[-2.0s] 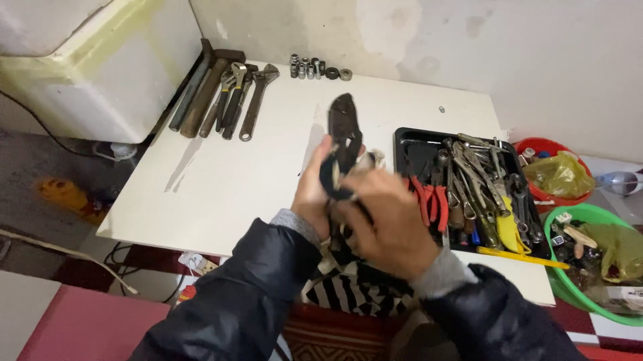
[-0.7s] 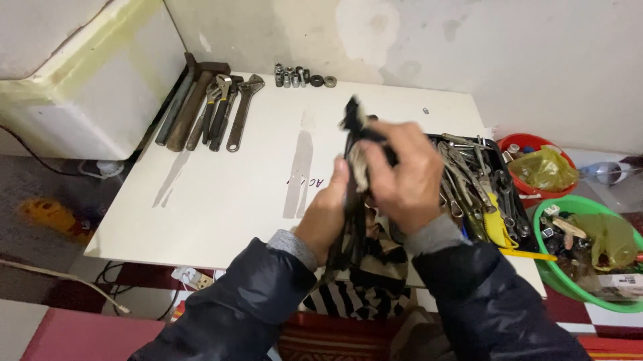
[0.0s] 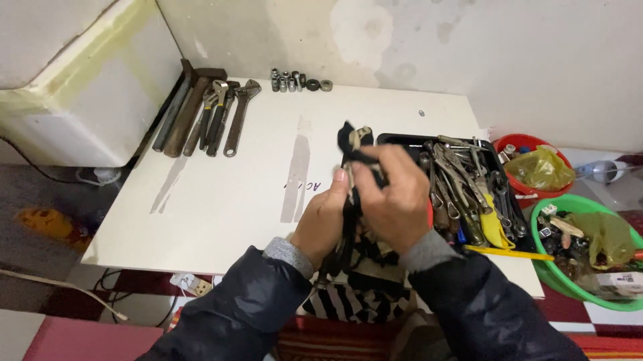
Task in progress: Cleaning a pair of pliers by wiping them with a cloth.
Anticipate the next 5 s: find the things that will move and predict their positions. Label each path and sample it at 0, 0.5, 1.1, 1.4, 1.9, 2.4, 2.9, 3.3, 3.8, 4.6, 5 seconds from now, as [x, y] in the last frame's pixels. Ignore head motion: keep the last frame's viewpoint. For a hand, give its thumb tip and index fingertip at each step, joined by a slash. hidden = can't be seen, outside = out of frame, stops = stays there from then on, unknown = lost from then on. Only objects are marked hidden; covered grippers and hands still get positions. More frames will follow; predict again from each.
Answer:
dark locking pliers: [348, 209] [341, 207] [344, 203] [350, 206] [352, 206] [340, 178] [341, 196] [346, 198] [350, 195] [353, 200] [332, 200]
black and white striped cloth: [370, 246] [363, 247] [370, 238] [375, 246] [375, 246] [355, 260] [371, 249] [374, 247] [376, 248] [380, 253] [354, 259]
left hand: [343, 163]/[363, 208] [340, 161]/[361, 201] [343, 164]/[363, 211] [346, 166]/[368, 213] [352, 170]/[372, 207] [328, 154]/[357, 192] [328, 158]/[361, 209] [335, 162]/[364, 212] [340, 164]/[367, 212] [336, 167]/[373, 213] [321, 155]/[355, 186]
right hand: [356, 160]/[356, 151] [350, 170]/[354, 162] [359, 155]/[364, 139] [361, 155]/[369, 144] [361, 158]/[365, 151] [337, 197]/[342, 189] [358, 163]/[364, 154] [366, 157]/[368, 149] [369, 156]/[370, 151] [369, 159]/[375, 150] [335, 203]/[339, 171]

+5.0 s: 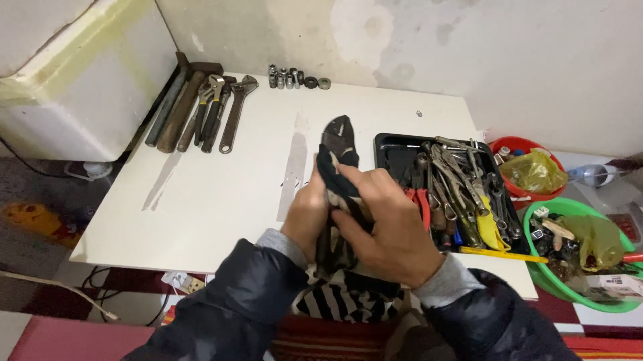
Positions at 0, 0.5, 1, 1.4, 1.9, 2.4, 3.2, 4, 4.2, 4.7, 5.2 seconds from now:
dark locking pliers: [332, 201] [316, 180] [320, 175] [334, 193] [341, 197] [345, 198] [331, 182] [314, 180] [310, 173] [294, 160] [285, 159]
black and white striped cloth: [354, 261] [347, 255] [347, 258] [358, 265] [365, 258] [368, 256] [357, 262] [339, 262] [345, 253] [341, 250] [337, 254]
left hand: [322, 155]/[355, 187] [296, 146]/[337, 167] [303, 148]/[337, 166] [324, 149]/[348, 173] [329, 156]/[353, 180] [335, 154]/[358, 176] [310, 153]/[342, 169] [286, 144]/[334, 157] [282, 142]/[333, 150] [257, 141]/[315, 136] [247, 141]/[304, 134]
right hand: [335, 204]/[340, 171] [335, 213]/[336, 190] [336, 205]/[329, 190] [339, 190]/[336, 172] [349, 174]/[350, 160] [359, 172]/[357, 158] [341, 197]/[341, 184] [335, 226]/[328, 209] [335, 194]/[342, 173] [343, 215]/[347, 208] [333, 220]/[336, 207]

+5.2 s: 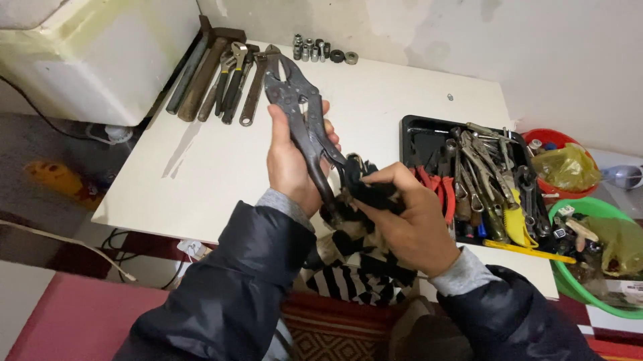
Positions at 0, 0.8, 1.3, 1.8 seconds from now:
dark locking pliers: [308, 132] [301, 129] [321, 135] [322, 141]
black and white striped cloth: [358, 233] [379, 216] [353, 228] [373, 221]
left hand: [271, 110]/[330, 107] [257, 107]/[314, 102] [284, 122]/[335, 125] [281, 113]/[340, 120]
right hand: [356, 198]/[360, 185] [378, 183]/[377, 163] [358, 191]/[350, 147] [358, 183]/[367, 160]

